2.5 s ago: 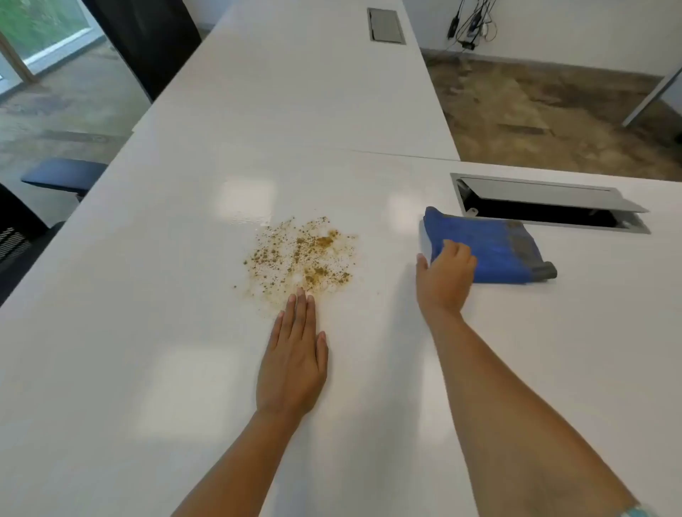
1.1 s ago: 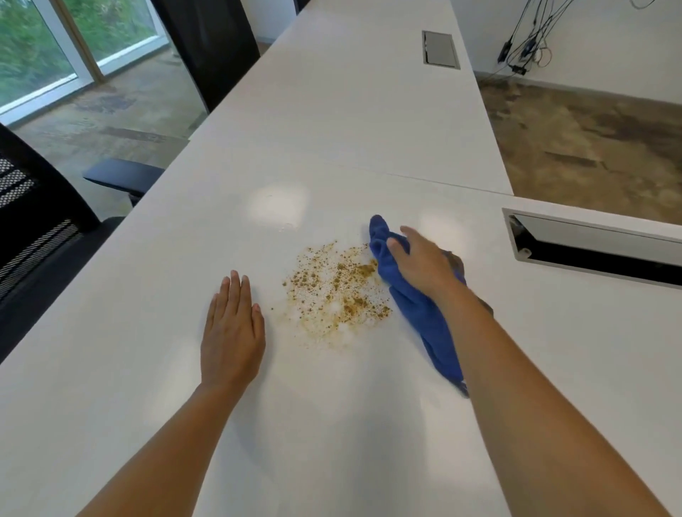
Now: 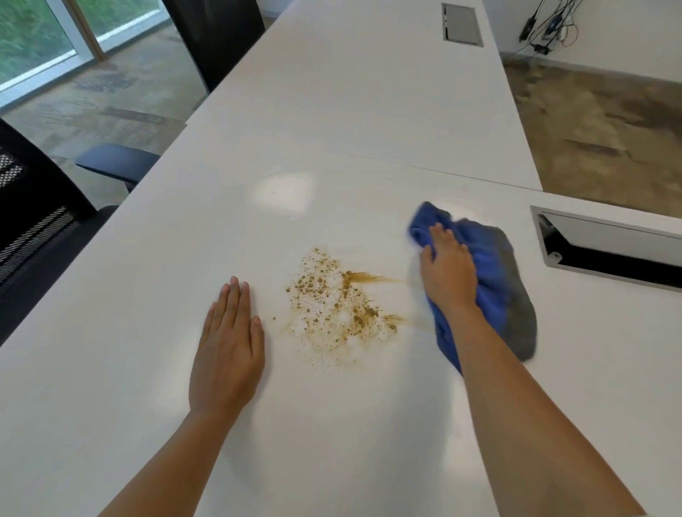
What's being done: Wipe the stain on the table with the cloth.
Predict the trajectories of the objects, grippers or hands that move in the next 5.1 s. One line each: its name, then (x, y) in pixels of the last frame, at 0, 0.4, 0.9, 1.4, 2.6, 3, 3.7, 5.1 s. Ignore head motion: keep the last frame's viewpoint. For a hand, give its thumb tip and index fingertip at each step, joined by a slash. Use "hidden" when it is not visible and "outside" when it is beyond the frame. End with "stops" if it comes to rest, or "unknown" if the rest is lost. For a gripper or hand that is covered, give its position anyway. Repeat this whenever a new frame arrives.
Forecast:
blue and gray cloth: (477, 284) (399, 303) (483, 301) (364, 294) (207, 229) (318, 216) (167, 279) (315, 318)
left hand: (256, 318)/(243, 282) (255, 319)/(242, 282) (256, 319)/(244, 282) (287, 310)/(268, 277) (213, 215)/(196, 199) (334, 206)/(327, 183) (171, 262)/(164, 243) (327, 304)/(324, 275)
right hand: (431, 247)/(438, 226) (343, 269)/(348, 240) (442, 254)/(460, 236) (436, 241)/(429, 232) (453, 273)/(458, 255) stops

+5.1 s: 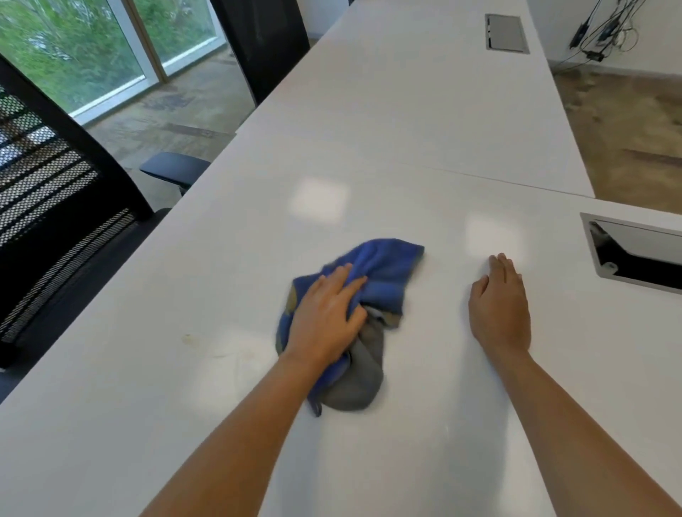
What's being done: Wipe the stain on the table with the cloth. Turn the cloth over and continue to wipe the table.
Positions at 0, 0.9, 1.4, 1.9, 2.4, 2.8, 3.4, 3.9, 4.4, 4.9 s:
blue and gray cloth: (347, 317) (346, 333) (226, 366) (428, 312) (374, 366) (375, 363) (448, 345) (332, 377) (274, 380) (248, 308)
left hand: (360, 302)/(358, 275) (357, 325)/(351, 295) (235, 358)/(213, 330) (411, 278)/(421, 260) (280, 338)/(321, 310) (247, 309)/(252, 290) (244, 309)/(249, 290) (212, 296)/(231, 279) (83, 324)/(128, 300) (95, 337)/(121, 309)
right hand: (490, 279)/(498, 259) (492, 280)/(500, 259) (490, 281)/(499, 260) (489, 276)/(498, 254) (498, 271)/(480, 252) (310, 338)/(345, 305) (399, 353)/(399, 308) (301, 409)/(275, 378) (249, 424)/(221, 398) (207, 314)/(200, 285)

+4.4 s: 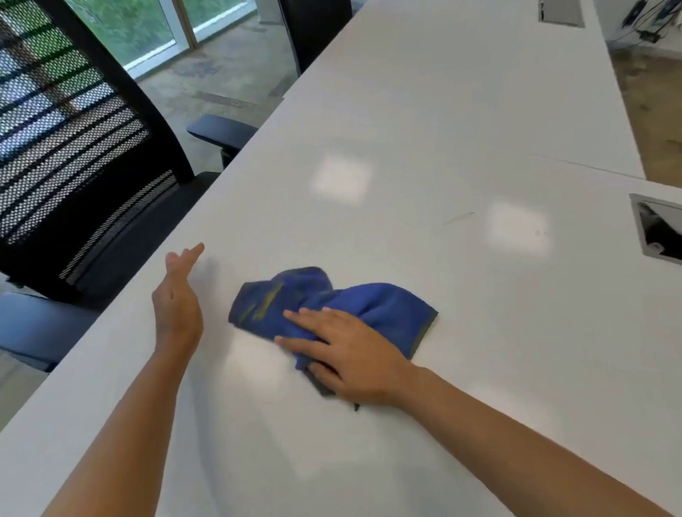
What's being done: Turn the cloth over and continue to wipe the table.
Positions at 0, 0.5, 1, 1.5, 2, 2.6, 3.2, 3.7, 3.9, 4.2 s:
blue and gray cloth: (336, 320) (309, 257) (315, 277) (566, 290) (435, 271) (526, 190) (617, 266) (542, 398) (402, 438) (409, 384)
left hand: (169, 257)/(200, 242) (177, 270)/(194, 250) (223, 250)/(226, 231) (262, 274)/(263, 254) (343, 264)/(343, 242) (356, 261)/(346, 251) (351, 264)/(346, 244) (344, 258)/(345, 238) (342, 252)/(346, 236) (336, 229)/(352, 217)
right hand: (308, 358)/(283, 335) (267, 263)/(259, 236) (269, 291)/(256, 265) (523, 259)/(539, 240) (384, 271)/(379, 246) (486, 174)/(494, 158) (576, 240)/(591, 221) (476, 390)/(477, 344) (306, 502)/(341, 459) (367, 359)/(345, 338)

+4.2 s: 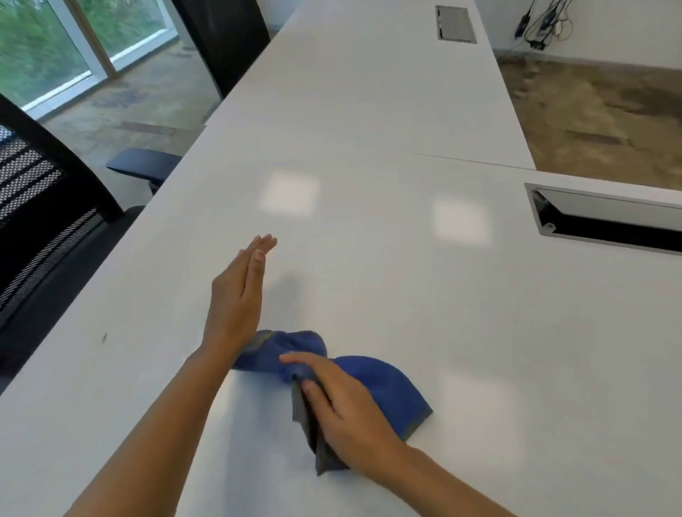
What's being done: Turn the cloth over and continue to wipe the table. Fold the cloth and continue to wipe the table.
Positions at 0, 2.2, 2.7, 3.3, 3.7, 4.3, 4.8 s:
blue and gray cloth: (339, 389) (345, 279) (215, 443) (340, 433) (344, 436) (338, 396) (377, 243)
left hand: (257, 252)/(274, 238) (176, 260)/(202, 249) (217, 262)/(237, 254) (319, 348)/(319, 339) (335, 373)/(326, 343) (312, 303)/(326, 299) (349, 231)/(344, 229)
right hand: (302, 373)/(278, 356) (319, 281)/(319, 250) outside/(210, 504) (378, 401)/(356, 345) (354, 367)/(338, 358) (356, 319)/(348, 316) (370, 186)/(353, 182)

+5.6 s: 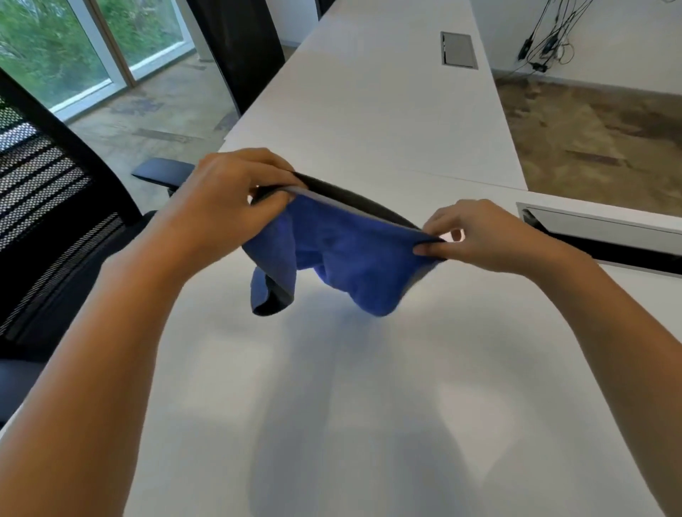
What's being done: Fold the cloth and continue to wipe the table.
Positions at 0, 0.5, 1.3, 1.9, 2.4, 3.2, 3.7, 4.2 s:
blue and gray cloth: (341, 245) (401, 237) (361, 251) (360, 236) (212, 445) (283, 219) (273, 238) (244, 330)
left hand: (282, 188)/(303, 184) (268, 218)/(275, 211) (377, 189)/(352, 158) (287, 212)/(289, 199) (66, 308)/(92, 297) (91, 303)/(105, 285) (162, 313)/(163, 293) (143, 316)/(155, 293)
right hand: (412, 250)/(417, 250) (492, 191)/(484, 181) (405, 186)/(377, 179) (355, 233)/(355, 223) (229, 465)/(194, 467) (260, 225)/(269, 201) (255, 249)/(258, 222) (235, 369)/(222, 340)

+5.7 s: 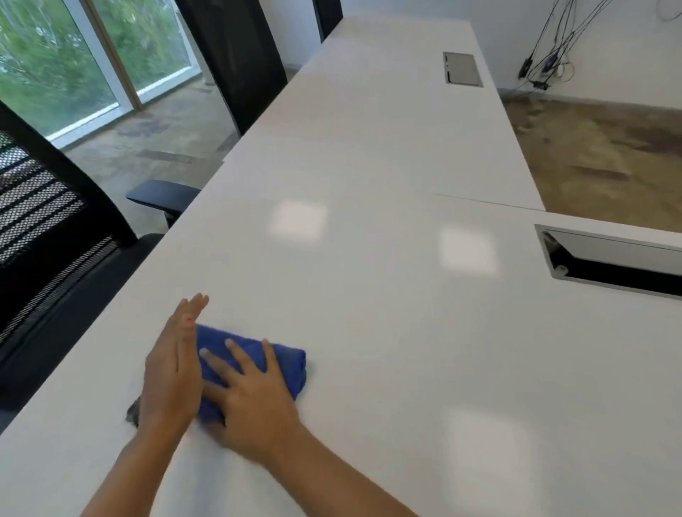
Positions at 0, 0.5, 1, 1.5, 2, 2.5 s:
blue and gray cloth: hidden (489, 325) (452, 327) (444, 309) (527, 290) (603, 239)
left hand: (185, 319)/(206, 295) (239, 317)/(263, 296) (421, 289)/(432, 296) (464, 270)/(480, 266) (448, 281)/(459, 278) (541, 232)/(554, 225)

